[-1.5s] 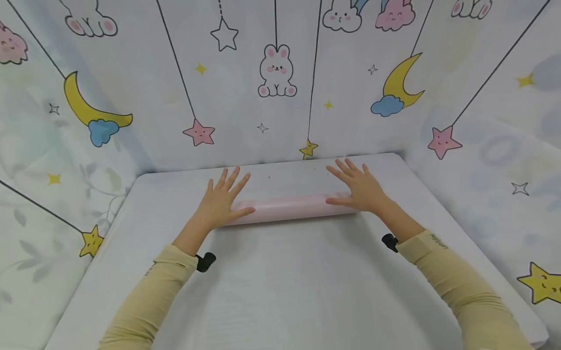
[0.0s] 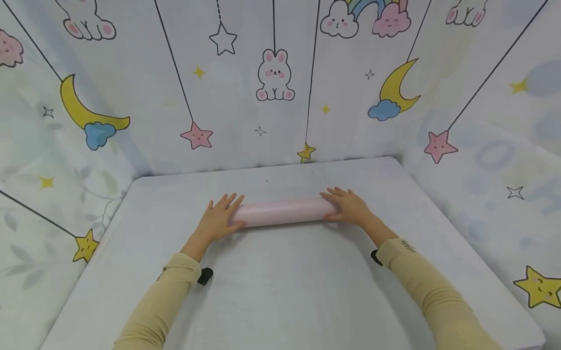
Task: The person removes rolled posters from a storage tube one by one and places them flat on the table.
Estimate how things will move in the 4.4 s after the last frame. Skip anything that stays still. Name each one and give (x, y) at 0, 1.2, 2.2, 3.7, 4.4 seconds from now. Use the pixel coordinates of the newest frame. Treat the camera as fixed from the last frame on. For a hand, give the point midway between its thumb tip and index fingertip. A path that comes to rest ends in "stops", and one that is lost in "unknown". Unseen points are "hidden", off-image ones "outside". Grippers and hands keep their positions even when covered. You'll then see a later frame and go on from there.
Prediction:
pink storage tube: (287, 212) (292, 214) (314, 220) stops
left hand: (245, 210) (252, 216) (271, 222) stops
right hand: (325, 207) (333, 212) (356, 218) (311, 223) (292, 225)

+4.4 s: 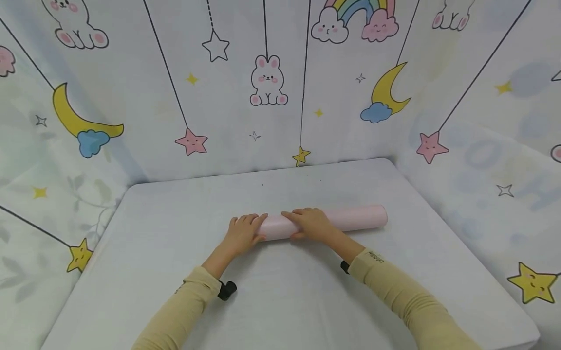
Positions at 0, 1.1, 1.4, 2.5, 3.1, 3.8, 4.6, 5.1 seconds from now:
pink storage tube: (313, 222) (308, 224) (309, 225) (308, 225) (310, 225) (317, 224) (335, 223) (350, 223)
dark printed poster with white back: hidden hidden hidden (228, 232) (226, 234) (226, 234) (232, 233) (241, 232)
left hand: (268, 227) (234, 228) (235, 228) (230, 230) (224, 231) (218, 232) (212, 233) (211, 233)
right hand: (288, 228) (289, 227) (289, 227) (289, 227) (290, 227) (295, 227) (314, 226) (330, 226)

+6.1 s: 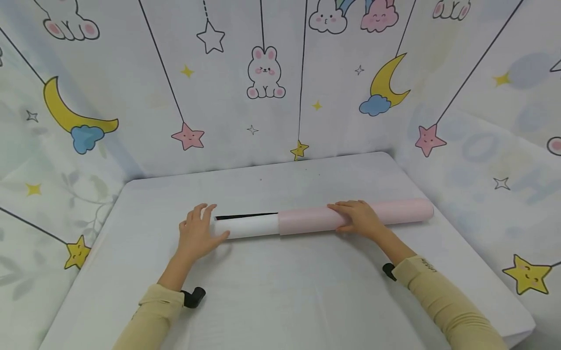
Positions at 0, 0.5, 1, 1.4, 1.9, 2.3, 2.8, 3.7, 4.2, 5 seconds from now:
pink storage tube: (355, 217) (356, 217) (356, 217) (357, 217) (361, 218) (367, 217) (367, 216) (371, 196) (373, 189) (374, 183)
left hand: (223, 220) (265, 222) (267, 229) (265, 230) (256, 232) (253, 233) stops
right hand: (334, 220) (335, 220) (335, 220) (335, 221) (340, 220) (346, 219) (349, 216) (355, 187) (360, 179) (362, 175)

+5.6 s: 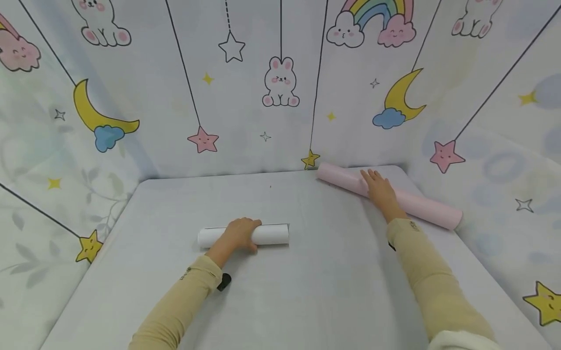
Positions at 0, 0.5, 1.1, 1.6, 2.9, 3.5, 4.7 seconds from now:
dark printed poster with white back: (244, 235) (243, 235) (244, 235) (256, 237) (277, 238) (281, 241) (284, 246)
left hand: (260, 240) (260, 238) (261, 239) (271, 241) (272, 238) (265, 241) (277, 242)
right hand: (368, 181) (347, 191) (306, 215) (290, 225) (295, 236) (306, 238) (300, 240)

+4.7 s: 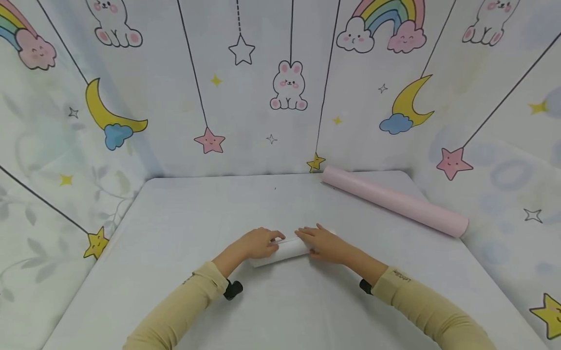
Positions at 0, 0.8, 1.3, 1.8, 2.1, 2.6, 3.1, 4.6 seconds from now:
dark printed poster with white back: (289, 248) (291, 256) (294, 259) (292, 257) (290, 259) (289, 259) (285, 260) (302, 256)
left hand: (282, 244) (290, 253) (292, 251) (290, 250) (277, 260) (276, 263) (270, 261) (251, 259)
right hand: (305, 243) (298, 236) (290, 236) (281, 242) (280, 249) (281, 256) (284, 256) (341, 250)

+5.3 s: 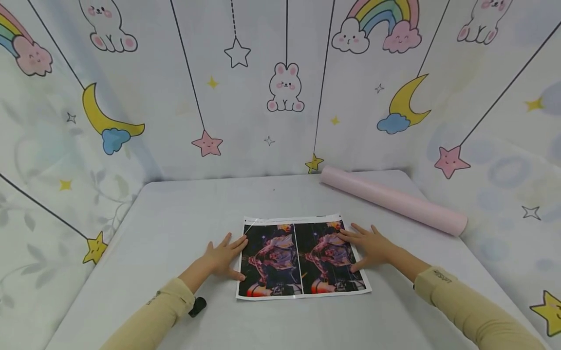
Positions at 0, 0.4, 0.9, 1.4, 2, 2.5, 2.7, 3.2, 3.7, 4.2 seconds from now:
dark printed poster with white back: (298, 258) (298, 257) (298, 257) (295, 253) (288, 245) (290, 248) stops
right hand: (347, 253) (347, 253) (347, 254) (342, 261) (334, 279) (330, 282) (324, 290) (316, 273) (313, 236) (313, 225)

